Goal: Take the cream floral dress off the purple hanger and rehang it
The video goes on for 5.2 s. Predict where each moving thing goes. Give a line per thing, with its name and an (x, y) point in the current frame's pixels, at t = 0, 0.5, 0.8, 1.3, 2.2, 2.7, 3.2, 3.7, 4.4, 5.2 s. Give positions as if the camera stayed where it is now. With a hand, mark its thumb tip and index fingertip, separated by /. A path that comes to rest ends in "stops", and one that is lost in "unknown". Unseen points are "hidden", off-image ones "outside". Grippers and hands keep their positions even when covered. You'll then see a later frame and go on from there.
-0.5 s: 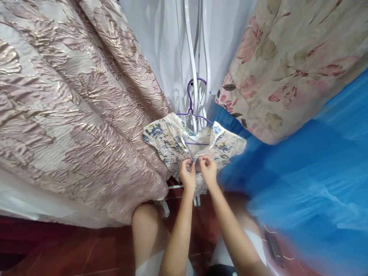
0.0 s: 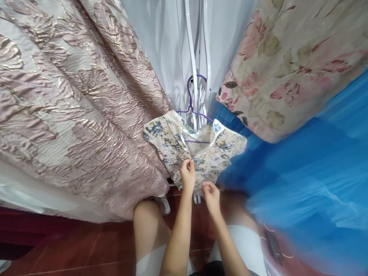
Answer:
cream dress with blue flowers: (197, 159) (198, 169) (199, 176) (195, 176) (201, 177) (195, 170) (196, 174) (197, 183) (192, 171) (206, 173)
left hand: (192, 161)/(193, 163) (201, 195)/(203, 198) (205, 201)/(206, 204) (190, 196)/(191, 202) (205, 216)/(207, 226) (200, 207)/(201, 212) (207, 210)/(208, 216) (184, 152)/(189, 140) (168, 121)/(171, 126) (163, 162)/(168, 168)
right hand: (203, 184)/(202, 187) (203, 193)/(202, 198) (208, 199)/(206, 202) (194, 219)/(189, 222) (207, 212)/(205, 219) (203, 209)/(197, 220) (196, 137)/(195, 156) (197, 148)/(193, 160) (190, 159)/(190, 168) (196, 194)/(195, 203)

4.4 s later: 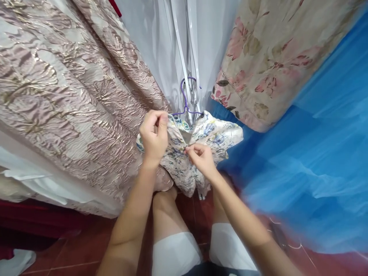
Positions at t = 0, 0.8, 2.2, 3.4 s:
cream dress with blue flowers: (189, 157) (204, 163) (206, 161) (190, 157)
left hand: (165, 115)/(168, 120) (165, 155)/(170, 161) (177, 172)/(179, 171) (155, 122)/(157, 123)
right hand: (187, 147)/(188, 156) (196, 181)/(195, 189) (208, 116)/(213, 118) (224, 127)/(228, 135)

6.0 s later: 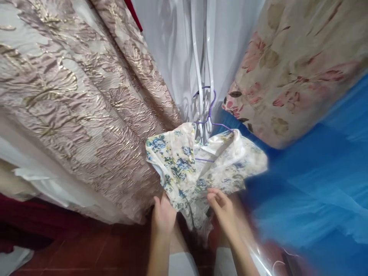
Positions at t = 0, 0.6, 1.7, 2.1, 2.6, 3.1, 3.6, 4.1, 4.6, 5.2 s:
cream dress with blue flowers: (198, 176) (200, 173) (205, 173) (205, 172) (206, 174) (207, 176) (206, 175) (209, 172) (229, 180) (258, 222)
left hand: (160, 197)/(171, 183) (186, 202)/(177, 196) (203, 206)/(206, 203) (204, 208)/(207, 207) (212, 213)/(214, 212) (198, 171)/(200, 158) (203, 133)/(199, 135) (147, 136)/(150, 141) (217, 187)/(221, 186) (243, 261)/(240, 238)
right hand: (207, 194)/(207, 192) (203, 198)/(206, 206) (202, 204)/(207, 209) (206, 208)/(209, 214) (211, 157)/(214, 165) (213, 147)/(218, 158) (204, 160)/(211, 169) (210, 190)/(214, 195) (220, 196)/(213, 192) unknown

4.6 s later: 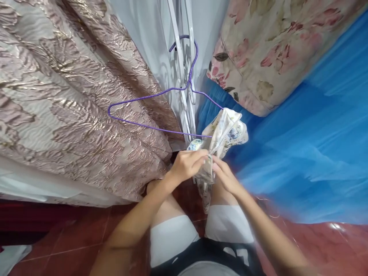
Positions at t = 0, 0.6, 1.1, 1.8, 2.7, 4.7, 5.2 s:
cream dress with blue flowers: (216, 150) (241, 181) (244, 182) (189, 150) (200, 146) hidden (174, 153)
left hand: (204, 157)/(208, 156) (228, 211)/(226, 196) (215, 181)/(210, 186) (131, 152)/(132, 152) (161, 100)/(168, 99) unknown

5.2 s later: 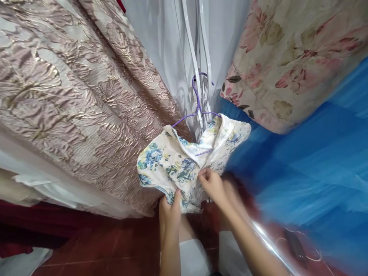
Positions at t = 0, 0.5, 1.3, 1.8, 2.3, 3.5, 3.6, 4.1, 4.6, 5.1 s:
cream dress with blue flowers: (189, 169) (190, 170) (197, 162) (195, 161) (197, 163) (200, 156) (202, 157) (209, 162) (214, 208) (249, 203)
left hand: (177, 190)/(176, 188) (170, 189)/(158, 186) (210, 191)/(212, 192) (206, 198)/(207, 199) (209, 200)/(211, 201) (138, 126)/(139, 128) (141, 134)/(144, 137) (177, 167)/(175, 165) (213, 178)/(219, 176) (223, 216)/(223, 208)
right hand: (201, 176)/(199, 177) (202, 185)/(205, 190) (207, 182)/(207, 191) (195, 137)/(195, 147) (200, 127)/(200, 139) (206, 173)/(211, 179) (205, 177)/(210, 183) (212, 182)/(217, 188) (220, 186)/(221, 198) (251, 177)/(257, 181)

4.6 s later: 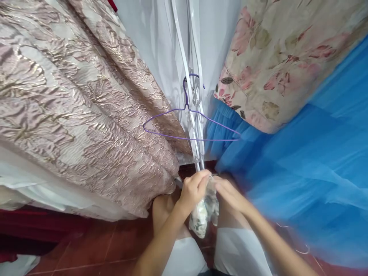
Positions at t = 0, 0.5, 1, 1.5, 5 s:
cream dress with blue flowers: (204, 207) (238, 201) (212, 166) (204, 174) (200, 167)
left hand: (204, 177)/(210, 175) (214, 214)/(215, 206) (184, 177)/(185, 185) (175, 189)/(175, 199) unknown
right hand: (211, 185)/(212, 197) (240, 175)/(245, 179) (222, 119)/(228, 118) (212, 127)/(212, 128) (207, 241)/(197, 216)

